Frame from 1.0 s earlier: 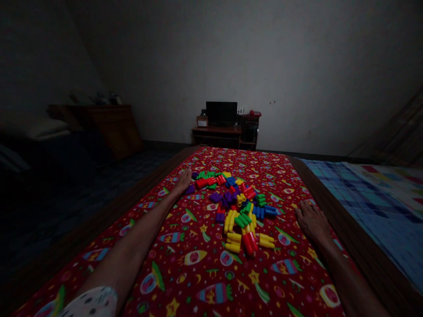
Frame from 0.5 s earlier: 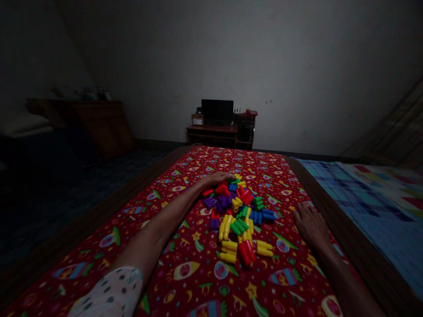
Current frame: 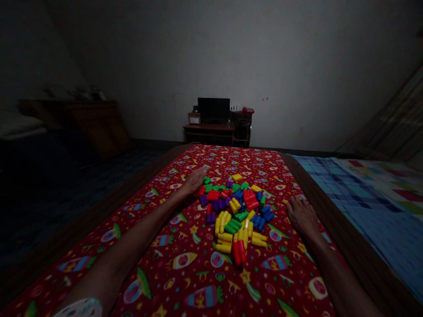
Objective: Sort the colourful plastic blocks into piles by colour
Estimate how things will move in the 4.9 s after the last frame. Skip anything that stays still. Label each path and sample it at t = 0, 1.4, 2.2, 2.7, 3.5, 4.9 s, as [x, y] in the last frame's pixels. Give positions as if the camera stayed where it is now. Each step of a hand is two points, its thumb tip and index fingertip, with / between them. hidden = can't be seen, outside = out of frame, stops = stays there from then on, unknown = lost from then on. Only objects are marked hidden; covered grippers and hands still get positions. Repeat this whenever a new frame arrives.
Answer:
heap of colourful plastic blocks: [234, 211] [231, 212] [226, 207] [225, 202] [229, 203] [222, 206]
left hand: [208, 172]/[212, 171] [271, 206]/[270, 205] [254, 274]/[267, 267] [266, 253]/[274, 243] [198, 190]/[204, 189] [189, 192]/[194, 194]
right hand: [289, 206]/[291, 198] [288, 205]/[291, 197] [289, 206]/[290, 199] [289, 206]/[289, 199] [289, 209]/[287, 203] [256, 188]/[254, 188]

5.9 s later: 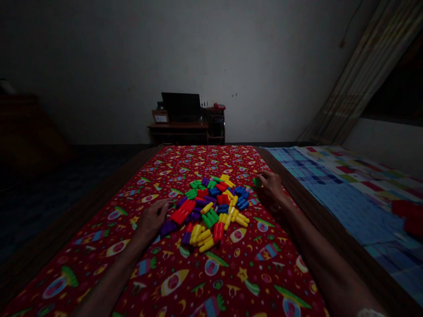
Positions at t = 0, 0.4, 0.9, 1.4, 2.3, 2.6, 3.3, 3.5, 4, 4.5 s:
green plastic block: [256, 181] [266, 183] [267, 184] hidden hidden hidden hidden hidden hidden hidden
green plastic block: [210, 218] [210, 218] [207, 217] [266, 184] [266, 184] [266, 184] hidden hidden hidden hidden
green plastic block: [191, 194] [191, 194] [191, 194] [191, 194] [189, 192] [189, 192] [227, 185] [237, 183] [261, 179] [261, 179]
right hand: [257, 176]/[254, 175] [266, 172]/[262, 170] [207, 227]/[199, 208] [265, 177]/[266, 168] [189, 199]/[186, 200] [191, 196]/[186, 189] [258, 178]/[259, 177] [246, 171]/[246, 174] [212, 188]/[211, 184] [224, 181]/[217, 181]

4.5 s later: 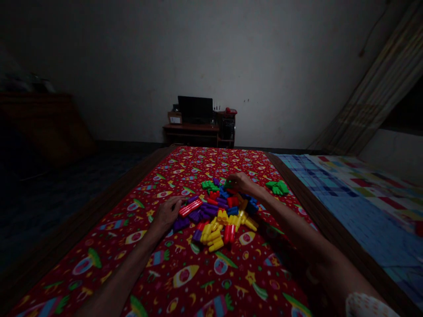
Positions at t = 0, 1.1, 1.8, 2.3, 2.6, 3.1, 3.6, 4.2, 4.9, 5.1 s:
green plastic block: hidden [228, 185] [226, 183] [274, 179] hidden hidden hidden hidden hidden hidden
green plastic block: hidden hidden hidden [214, 188] [214, 188] [212, 186] [222, 179] [272, 186] hidden hidden
right hand: [235, 183]/[228, 183] [232, 183]/[230, 184] [228, 185]/[222, 182] [272, 180]/[271, 178] [251, 176]/[246, 177] [212, 191]/[211, 185] [224, 183]/[225, 182] [273, 191]/[274, 189] [218, 184]/[218, 181] [215, 185]/[215, 182]

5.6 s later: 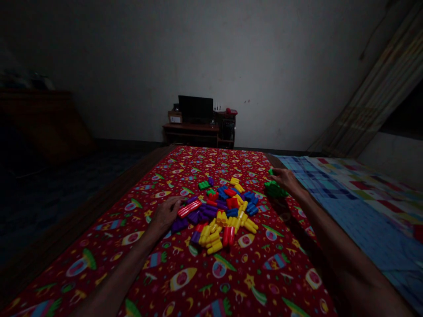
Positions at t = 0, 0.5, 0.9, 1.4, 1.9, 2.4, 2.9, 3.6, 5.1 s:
green plastic block: [210, 192] [210, 192] [227, 180] [245, 167] hidden hidden hidden hidden hidden
green plastic block: [204, 185] [204, 185] [204, 185] [204, 185] [204, 185] [204, 185] [227, 178] hidden hidden
heap of colourful plastic blocks: [217, 213] [217, 213] [217, 213] [217, 213] [217, 213] [217, 213] [217, 213] [217, 213] [198, 229]
left hand: [181, 201]/[186, 203] [181, 201]/[186, 203] [181, 202]/[186, 203] [181, 201]/[186, 203] [180, 201]/[185, 203] [180, 202]/[185, 203] [180, 201]/[186, 203] [181, 201]/[186, 203] [170, 193]/[179, 194]
right hand: [269, 176]/[268, 176] [266, 176]/[267, 181] [206, 194]/[207, 190] [244, 171]/[241, 165] [262, 178]/[261, 177] [203, 184]/[202, 183] [228, 182]/[226, 178] [253, 186]/[250, 185] [221, 198]/[216, 193]

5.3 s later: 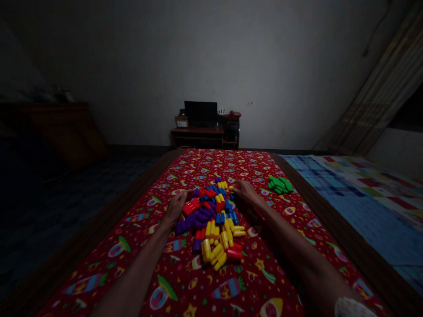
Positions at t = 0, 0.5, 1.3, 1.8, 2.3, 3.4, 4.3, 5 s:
yellow plastic block: [223, 185] [223, 185] [236, 181] [245, 180] hidden hidden hidden hidden
yellow plastic block: [232, 188] [250, 178] [250, 178] [250, 179] hidden hidden hidden hidden
yellow plastic block: [219, 198] [219, 198] [219, 198] [219, 198] [237, 180] [247, 176] [252, 179] hidden
yellow plastic block: hidden hidden hidden [225, 216] [225, 216] [225, 216] hidden [240, 180]
left hand: [189, 191]/[195, 192] [190, 192]/[195, 193] [192, 192]/[195, 194] [192, 193]/[195, 195] [192, 193]/[196, 195] [203, 202]/[202, 201] [202, 200]/[202, 197] [201, 199]/[202, 198]
right hand: [232, 188]/[234, 183] [248, 178]/[248, 173] [240, 181]/[235, 175] [221, 190]/[220, 192] [239, 177]/[236, 177] [251, 174]/[247, 173] [225, 215]/[226, 216] [243, 180]/[237, 177]

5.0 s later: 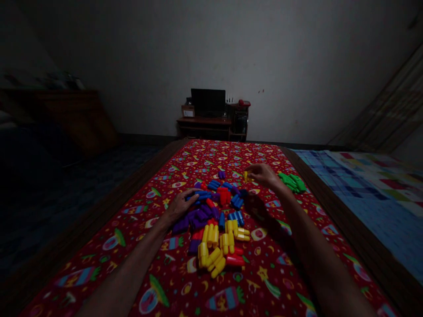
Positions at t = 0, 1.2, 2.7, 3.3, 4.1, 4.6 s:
yellow plastic block: [246, 176] [258, 183] hidden hidden hidden hidden
yellow plastic block: [243, 234] [239, 234] [251, 190] [252, 189] [252, 187] hidden
yellow plastic block: [227, 243] [227, 243] [227, 243] [227, 243] [251, 175] [250, 177]
right hand: [249, 176]/[242, 172] [236, 235]/[227, 226] [253, 197]/[248, 193] [241, 189]/[235, 189] [249, 179]/[247, 173] [251, 170]/[250, 170]

